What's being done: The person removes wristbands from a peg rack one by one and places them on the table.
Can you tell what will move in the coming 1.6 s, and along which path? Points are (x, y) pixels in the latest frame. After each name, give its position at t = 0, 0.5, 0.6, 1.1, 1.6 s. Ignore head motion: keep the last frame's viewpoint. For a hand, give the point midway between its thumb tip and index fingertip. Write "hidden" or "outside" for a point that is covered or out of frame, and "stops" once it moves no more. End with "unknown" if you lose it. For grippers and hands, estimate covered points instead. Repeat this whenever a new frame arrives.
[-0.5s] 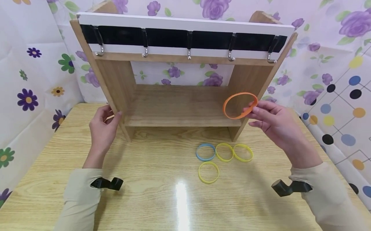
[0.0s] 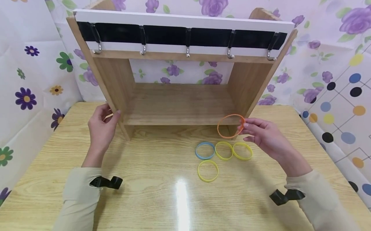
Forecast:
orange wristband: (231, 126) (230, 144) (228, 148) (232, 164) (229, 170)
right hand: (238, 125) (232, 141) (232, 144) (234, 156) (232, 162)

